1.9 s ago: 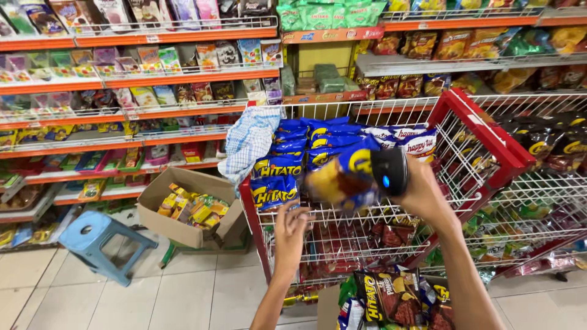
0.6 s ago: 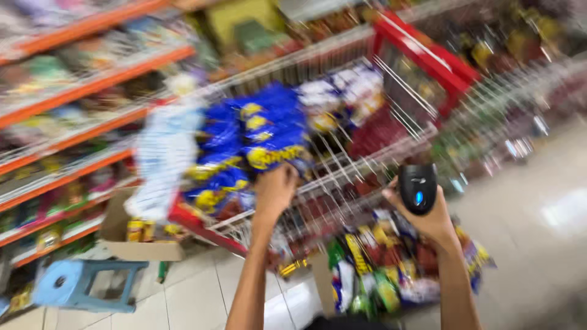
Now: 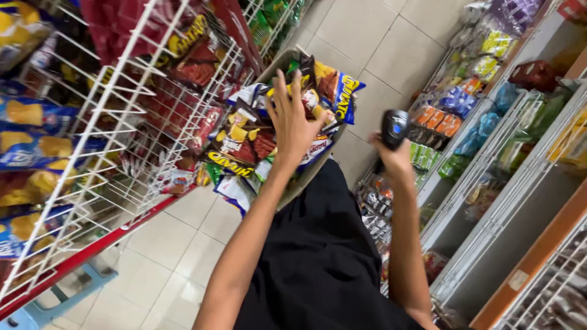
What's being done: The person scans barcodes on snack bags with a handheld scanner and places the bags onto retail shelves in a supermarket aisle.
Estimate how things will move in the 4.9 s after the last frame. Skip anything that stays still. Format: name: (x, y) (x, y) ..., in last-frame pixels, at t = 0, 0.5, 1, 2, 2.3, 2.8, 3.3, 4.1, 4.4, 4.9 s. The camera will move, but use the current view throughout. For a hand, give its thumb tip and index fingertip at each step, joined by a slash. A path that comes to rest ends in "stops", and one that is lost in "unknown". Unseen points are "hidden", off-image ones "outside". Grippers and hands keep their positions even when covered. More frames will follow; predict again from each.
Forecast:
black handheld barcode scanner: (393, 129) (361, 58) (365, 0) (289, 116) (295, 173) (228, 151) (154, 177) outside outside outside
blue Chitato chip bag: (335, 92) (322, 76) (319, 45) (202, 189) (194, 223) (234, 216) (141, 228) outside (6, 182) outside
left hand: (327, 110)/(300, 72) (319, 131)/(307, 107) (320, 105)/(276, 84) (254, 181)/(198, 210) (241, 208)/(182, 245) (241, 247)/(240, 216) (131, 253)/(124, 238) (19, 213)/(6, 214) (53, 196)/(64, 192) (11, 207)/(1, 201)
right hand: (372, 140)/(372, 136) (339, 76)/(348, 71) (340, 35)/(346, 14) (296, 147)/(299, 140) (307, 199)/(312, 189) (248, 198)/(200, 154) (175, 223)/(160, 196) (3, 159)/outside (53, 167)/(19, 148) (37, 175)/(3, 143)

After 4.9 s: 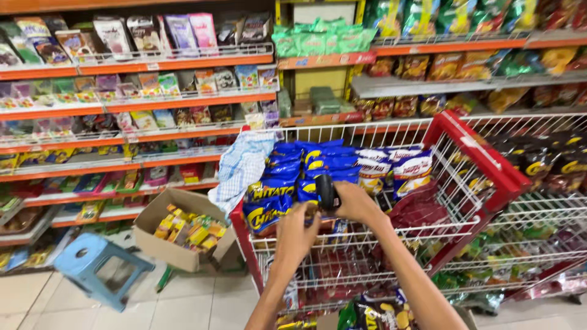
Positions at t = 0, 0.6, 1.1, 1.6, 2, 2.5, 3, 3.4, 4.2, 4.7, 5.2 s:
black handheld barcode scanner: (326, 192) (332, 189) (336, 201) (341, 206) (340, 206) outside outside outside outside outside outside
blue Chitato chip bag: (314, 197) (321, 212) (323, 211) (324, 216) (324, 217) (312, 204) (312, 204) (312, 204) (312, 204) hidden hidden
blue Chitato chip bag: (268, 218) (279, 211) (275, 208) (275, 213) (278, 218) (261, 211) (261, 211) (261, 211) hidden hidden hidden
dark brown Chitato chip bag: outside outside outside outside outside outside outside outside (460, 328) outside (472, 329)
left hand: (316, 216)/(313, 209) (303, 208)/(290, 192) (297, 207)/(300, 193) (301, 209)/(294, 200) (296, 205)/(299, 196) (348, 316)/(351, 306) outside outside outside/(447, 324) (478, 329)/outside outside
right hand: (325, 216)/(333, 196) (318, 214)/(332, 185) (340, 210)/(343, 194) (341, 213)/(346, 196) (342, 215)/(344, 194) outside outside outside outside outside outside

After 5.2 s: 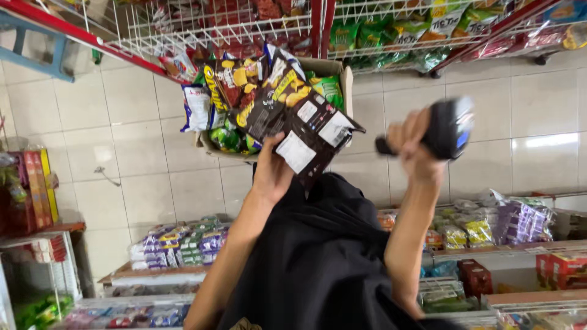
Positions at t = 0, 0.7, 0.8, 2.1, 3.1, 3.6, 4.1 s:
black handheld barcode scanner: (448, 128) (341, 180) (346, 174) (389, 163) (397, 158) (385, 174) (345, 202)
dark brown Chitato chip bag: (295, 124) (273, 113) (273, 115) (270, 123) (301, 143) (293, 131) (281, 129)
left hand: (279, 135)/(302, 129) (256, 130)/(266, 117) (256, 133)/(265, 120) (278, 156)/(263, 124) (302, 174)/(304, 146) (302, 166)/(289, 129) (285, 173)/(275, 135)
right hand: (405, 146)/(417, 142) (323, 201)/(343, 203) (327, 196)/(349, 210) (360, 177)/(374, 184) (356, 167)/(372, 168) (358, 182)/(371, 202) (326, 220)/(342, 229)

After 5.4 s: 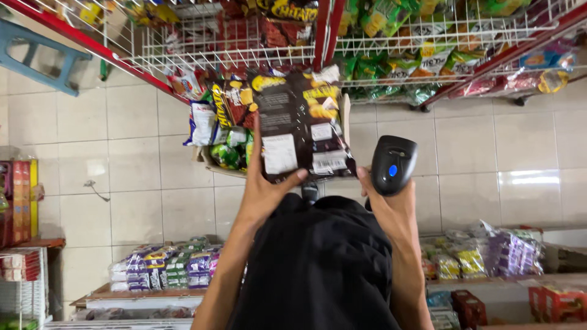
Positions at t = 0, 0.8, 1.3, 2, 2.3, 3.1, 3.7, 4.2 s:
black handheld barcode scanner: (393, 165) (342, 191) (323, 141) (252, 121) (229, 176) (182, 191) (182, 185) (278, 134)
dark brown Chitato chip bag: (301, 124) (270, 105) (246, 119) (181, 95) (197, 113) (163, 106) (165, 103) (202, 122)
left hand: (308, 175)/(255, 114) (287, 159)/(235, 101) (243, 179)/(205, 104) (199, 144)/(200, 125) (207, 150)/(207, 141) (178, 142)/(194, 137) (177, 142)/(195, 132) (174, 134)/(182, 135)
right hand: (359, 172)/(362, 179) (319, 207)/(329, 219) (286, 164)/(301, 149) (220, 131)/(229, 131) (203, 177)/(214, 179) (157, 203)/(170, 219) (159, 196)/(171, 208) (248, 136)/(264, 125)

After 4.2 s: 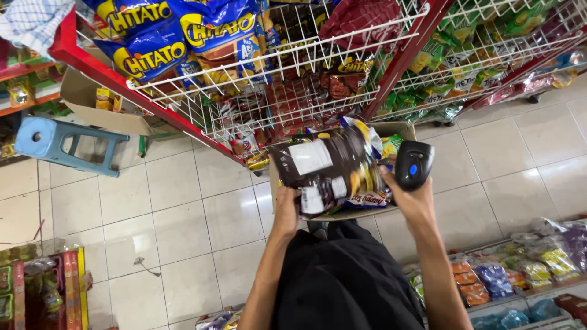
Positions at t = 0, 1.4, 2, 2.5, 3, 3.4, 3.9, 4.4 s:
black handheld barcode scanner: (414, 165) (340, 98) (371, 108) (386, 115) (387, 121) (417, 183) (435, 201) (445, 175)
dark brown Chitato chip bag: (326, 171) (294, 84) (297, 82) (295, 95) (305, 85) hidden hidden hidden
dark brown Chitato chip bag: (329, 143) (329, 143) (329, 143) (329, 143) (329, 143) (330, 140) (363, 153) (383, 179)
left hand: (292, 189)/(299, 188) (290, 67)/(285, 71) (298, 70)/(274, 64) (303, 100)/(296, 110) (316, 91)/(309, 77) (326, 141)/(314, 126) (360, 168)/(345, 134) (380, 191)/(370, 150)
right hand: (384, 173)/(393, 161) (325, 107)/(327, 104) (350, 121)/(351, 117) (363, 130)/(369, 125) (364, 136)/(370, 131) (390, 192)/(396, 194) (410, 202)/(410, 201) (411, 197)/(422, 178)

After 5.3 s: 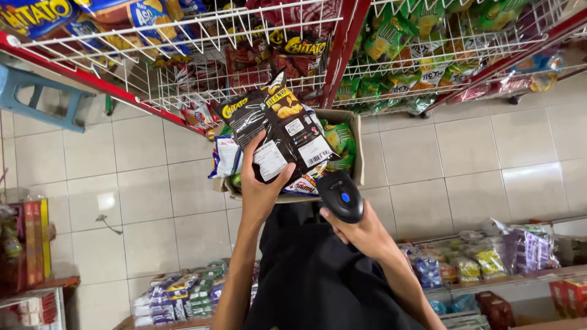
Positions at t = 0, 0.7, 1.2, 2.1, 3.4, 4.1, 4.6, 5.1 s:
black handheld barcode scanner: (340, 196) (406, 152) (318, 146) (254, 161) (353, 182) (396, 161) (356, 178) (360, 198)
dark brown Chitato chip bag: (277, 130) (342, 185) (255, 131) (246, 59) (290, 45) stops
white and blue Happy Tos tortilla chip bag: (303, 183) (303, 183) (303, 183) (303, 183) (303, 183) (337, 183) (274, 118) (273, 137)
left hand: (294, 166)/(264, 133) (304, 195)/(343, 191) (261, 172)/(223, 139) (248, 68)/(246, 74) (290, 139)/(300, 118) (319, 150)/(307, 143) (274, 148)/(225, 137) (282, 171)/(268, 142)
right hand: (322, 213)/(332, 218) (368, 183)/(374, 151) (294, 149)/(314, 130) (244, 159)/(247, 150) (329, 183)/(334, 181) (360, 181)/(374, 167) (321, 192)/(319, 183) (344, 219)/(362, 223)

